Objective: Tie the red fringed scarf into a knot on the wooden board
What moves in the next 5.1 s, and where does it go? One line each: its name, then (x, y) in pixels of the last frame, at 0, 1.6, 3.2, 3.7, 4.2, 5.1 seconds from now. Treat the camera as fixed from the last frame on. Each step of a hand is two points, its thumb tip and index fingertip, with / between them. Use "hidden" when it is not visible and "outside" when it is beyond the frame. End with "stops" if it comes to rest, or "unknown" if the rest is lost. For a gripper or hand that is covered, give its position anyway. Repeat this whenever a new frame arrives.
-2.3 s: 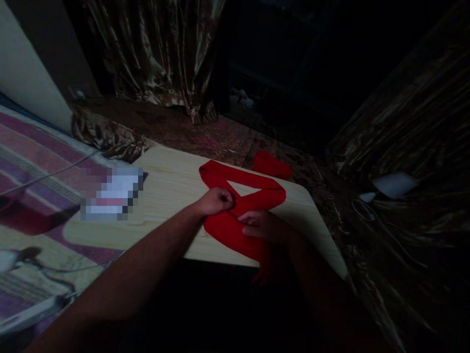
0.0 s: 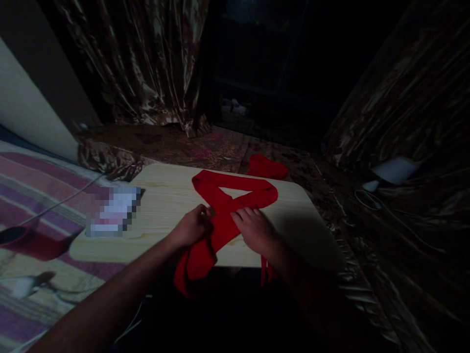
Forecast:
red fringed scarf: (225, 211) (249, 211) (245, 212) (245, 208) (244, 216) (245, 210)
left hand: (211, 226)/(212, 219) (243, 205)/(245, 196) (238, 214)/(242, 205) (236, 212)/(239, 206) (227, 208)/(215, 186) (236, 201)/(238, 189)
right hand: (241, 224)/(231, 215) (248, 207)/(239, 204) (262, 161)/(263, 152) (281, 175)/(277, 169) (267, 209)/(264, 201) (265, 188)/(260, 180)

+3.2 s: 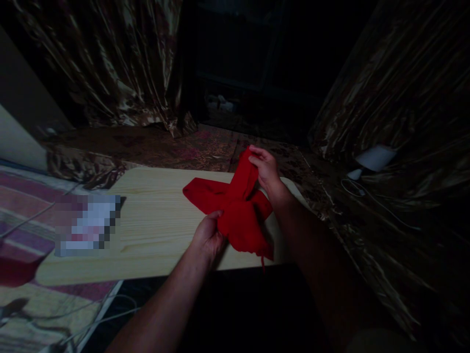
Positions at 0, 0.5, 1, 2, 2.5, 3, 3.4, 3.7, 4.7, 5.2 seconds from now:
red fringed scarf: (235, 212) (235, 207) (235, 216) (237, 208) (238, 208) (236, 205) (239, 202) (238, 204) stops
left hand: (228, 214)/(232, 204) (226, 213)/(229, 205) (216, 210)/(202, 188) (226, 200)/(227, 188) (226, 205)/(225, 200) (227, 205)/(227, 206) (229, 208)/(228, 200) (230, 211)/(227, 198) (234, 204)/(231, 206) (238, 202)/(233, 203)
right hand: (249, 157)/(250, 149) (267, 171)/(263, 165) (258, 205)/(255, 198) (255, 184)/(250, 177) (246, 213)/(249, 213) (236, 232)/(233, 225) (253, 179)/(250, 180) unknown

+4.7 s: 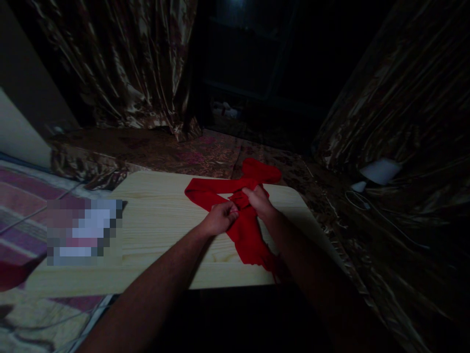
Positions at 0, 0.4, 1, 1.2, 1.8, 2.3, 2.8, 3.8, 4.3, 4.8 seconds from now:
right hand: (242, 188)/(242, 189) (239, 207)/(240, 205) unknown

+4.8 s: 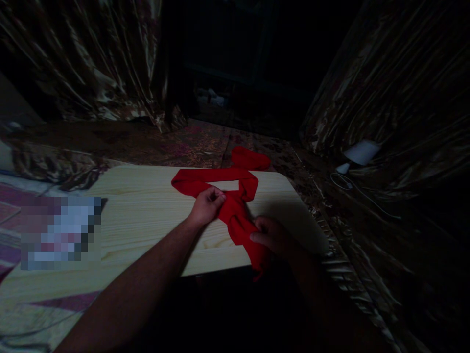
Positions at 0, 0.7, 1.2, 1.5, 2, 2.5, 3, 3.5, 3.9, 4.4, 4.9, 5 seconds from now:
red fringed scarf: (233, 207) (233, 208) (231, 209) (231, 209) (233, 209) (235, 208) (229, 211) (220, 210) stops
left hand: (227, 196)/(222, 198) (226, 200)/(227, 196) (226, 199)/(224, 196) (224, 200)/(224, 198) (221, 200)/(222, 196) (227, 205)/(230, 194) (220, 208)/(222, 200) (192, 189)/(187, 183) (189, 189)/(185, 179) (188, 189)/(186, 183) (184, 188)/(182, 184) (184, 188)/(182, 184)
right hand: (249, 237)/(257, 235) (244, 229)/(245, 219) (241, 224)/(243, 220) (246, 235)/(249, 233) (237, 196)/(231, 199) (237, 193)/(237, 190) (242, 192)/(245, 191) (250, 190)/(250, 186) (251, 188)/(254, 181) (261, 186)/(257, 182) (246, 188)/(249, 181) (247, 188)/(249, 181)

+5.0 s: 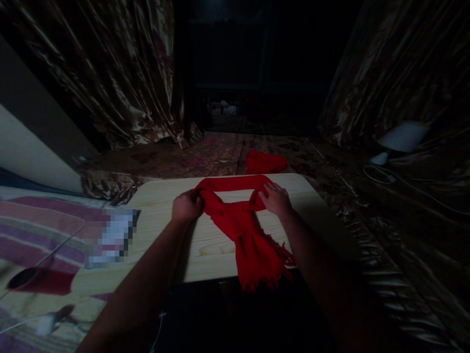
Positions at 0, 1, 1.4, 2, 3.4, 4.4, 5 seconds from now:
left hand: (200, 197)/(199, 193) (212, 201)/(206, 190) (212, 200)/(206, 188) (194, 199)/(192, 197) (203, 231)/(195, 214) stops
right hand: (261, 192)/(263, 185) (261, 192)/(262, 185) (261, 192)/(262, 185) (281, 194)/(279, 190) (276, 218)/(278, 217) stops

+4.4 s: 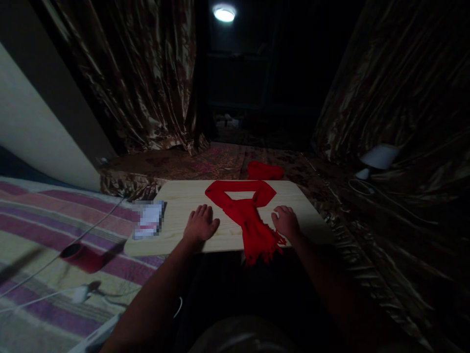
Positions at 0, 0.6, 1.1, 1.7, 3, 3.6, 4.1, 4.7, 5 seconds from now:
left hand: (216, 219)/(209, 207) (216, 219)/(210, 208) (219, 217)/(216, 207) (241, 221)/(238, 205) (241, 220)/(237, 206) (241, 221)/(237, 206) (242, 221)/(238, 206) (229, 210)/(226, 199) (226, 211)/(226, 205)
right hand: (274, 213)/(273, 212) (274, 213)/(273, 211) (274, 214)/(273, 212) (255, 233)/(254, 227) (279, 218)/(280, 219) (255, 225)/(259, 223) (255, 245)/(254, 244) (267, 197)/(267, 198) (268, 204)/(266, 204)

